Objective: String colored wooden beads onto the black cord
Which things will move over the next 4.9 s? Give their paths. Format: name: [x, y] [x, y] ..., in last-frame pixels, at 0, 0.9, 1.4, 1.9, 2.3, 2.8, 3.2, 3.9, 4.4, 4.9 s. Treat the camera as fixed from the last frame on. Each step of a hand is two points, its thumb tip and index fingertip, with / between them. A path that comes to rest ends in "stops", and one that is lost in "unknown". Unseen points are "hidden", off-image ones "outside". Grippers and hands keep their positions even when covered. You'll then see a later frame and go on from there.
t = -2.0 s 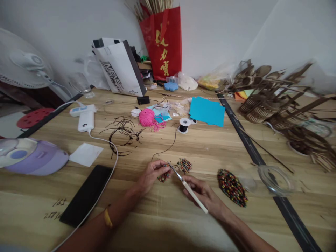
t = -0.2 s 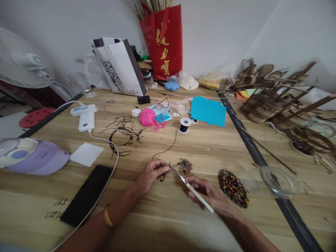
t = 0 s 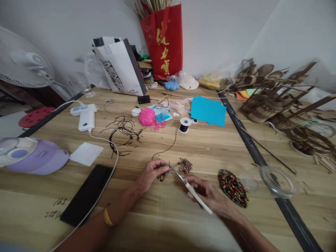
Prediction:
white-handled scissors: [191, 189] [192, 189] [191, 190] [190, 191] [190, 189] [179, 196] [180, 199] stops
colored bead bracelet: [162, 175] [164, 175] [163, 175] [163, 173] [156, 165] [159, 165] [176, 182] [220, 186] [234, 190] hidden
left hand: [169, 168]/[169, 169] [171, 169]/[169, 169] [172, 169]/[169, 170] [171, 167]/[169, 168] [160, 156]/[159, 157] [164, 156]/[163, 157] [183, 178]/[182, 181] [203, 190]/[208, 183] [184, 171]/[186, 168] [176, 169]/[177, 169]
right hand: [186, 195]/[183, 186] [189, 193]/[182, 183] [187, 195]/[181, 190] [185, 194]/[180, 191] [190, 194]/[183, 185] [187, 206]/[172, 193] [186, 195]/[182, 183] [232, 188]/[228, 186] [248, 198]/[245, 198] [208, 181]/[207, 183]

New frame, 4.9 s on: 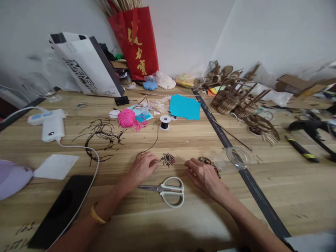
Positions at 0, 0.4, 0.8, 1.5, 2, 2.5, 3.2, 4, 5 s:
left hand: [159, 164]/[160, 164] [156, 164]/[158, 165] [157, 162]/[155, 165] [142, 156]/[141, 159] [139, 160]/[142, 157] [145, 161]/[151, 162] [151, 159]/[156, 156] stops
right hand: [187, 169]/[187, 171] [171, 160]/[169, 157] [171, 160]/[168, 158] [166, 165]/[167, 151] [168, 168]/[167, 155] [168, 166]/[166, 150] [165, 168]/[157, 157] [162, 170]/[154, 164] [162, 170]/[153, 164]

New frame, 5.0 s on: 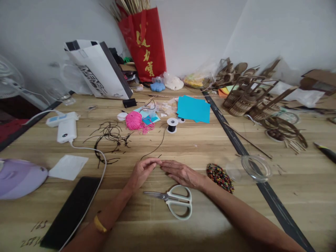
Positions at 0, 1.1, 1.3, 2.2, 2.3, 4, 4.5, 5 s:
black cord: [154, 151] [187, 167] [190, 164] [183, 149] [182, 150] hidden hidden [204, 160]
left hand: [157, 164]/[161, 162] [206, 196]/[223, 210] [211, 208]/[229, 227] [176, 134]/[172, 119] [175, 134]/[171, 120] [173, 129]/[170, 123] [173, 131]/[170, 123] [165, 128]/[162, 120]

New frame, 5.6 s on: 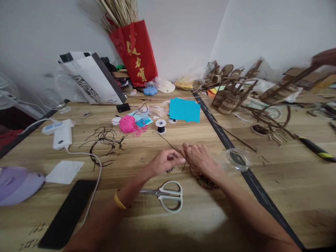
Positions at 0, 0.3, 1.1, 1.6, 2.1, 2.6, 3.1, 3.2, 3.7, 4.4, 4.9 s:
left hand: [185, 161]/[181, 162] [185, 162]/[179, 164] [168, 159]/[168, 161] [164, 160]/[166, 161] [164, 172]/[171, 163] [162, 172]/[169, 164] [160, 169]/[168, 163] [161, 169]/[168, 163] [160, 166]/[166, 161] [152, 159]/[154, 153] [147, 157]/[147, 155]
right hand: [179, 150]/[186, 150] [183, 150]/[185, 150] [170, 161]/[166, 158] [174, 159]/[172, 160] [170, 163]/[169, 165] [167, 164]/[165, 166] [169, 161]/[167, 163] [169, 160]/[168, 162] [171, 158]/[170, 159] [155, 159]/[151, 159] [153, 156]/[150, 153]

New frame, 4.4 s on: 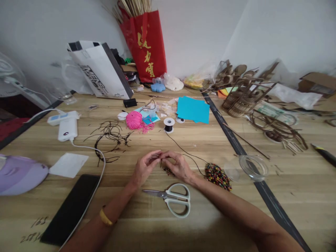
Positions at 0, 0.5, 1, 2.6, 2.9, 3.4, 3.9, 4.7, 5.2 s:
black cord: [186, 153] [184, 151] [181, 150] [162, 141] [163, 140] [162, 141] stops
left hand: [160, 160]/[161, 152] [155, 156]/[154, 155] [149, 154]/[149, 148] [154, 177]/[157, 182] [161, 180]/[162, 180] [166, 178]/[165, 179] [168, 175]/[166, 175] [167, 173]/[166, 175] [171, 173]/[172, 174]
right hand: [164, 160]/[159, 160] [161, 156]/[158, 152] [196, 165]/[197, 167] [162, 179]/[160, 180] [164, 178]/[162, 180] [169, 174]/[168, 177] [176, 173]/[176, 174] [180, 184]/[180, 185] [182, 171]/[181, 173]

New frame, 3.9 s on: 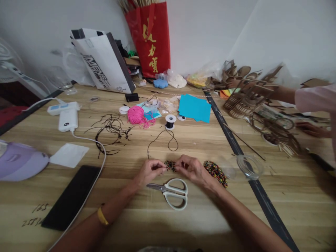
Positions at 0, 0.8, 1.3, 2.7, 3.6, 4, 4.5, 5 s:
right hand: [176, 168]/[176, 169] [179, 178]/[179, 180] [181, 167]/[180, 168] [172, 170]/[171, 170] [171, 171]/[169, 171] [171, 171]/[169, 171] [171, 172]/[170, 172] [171, 173]/[169, 174]

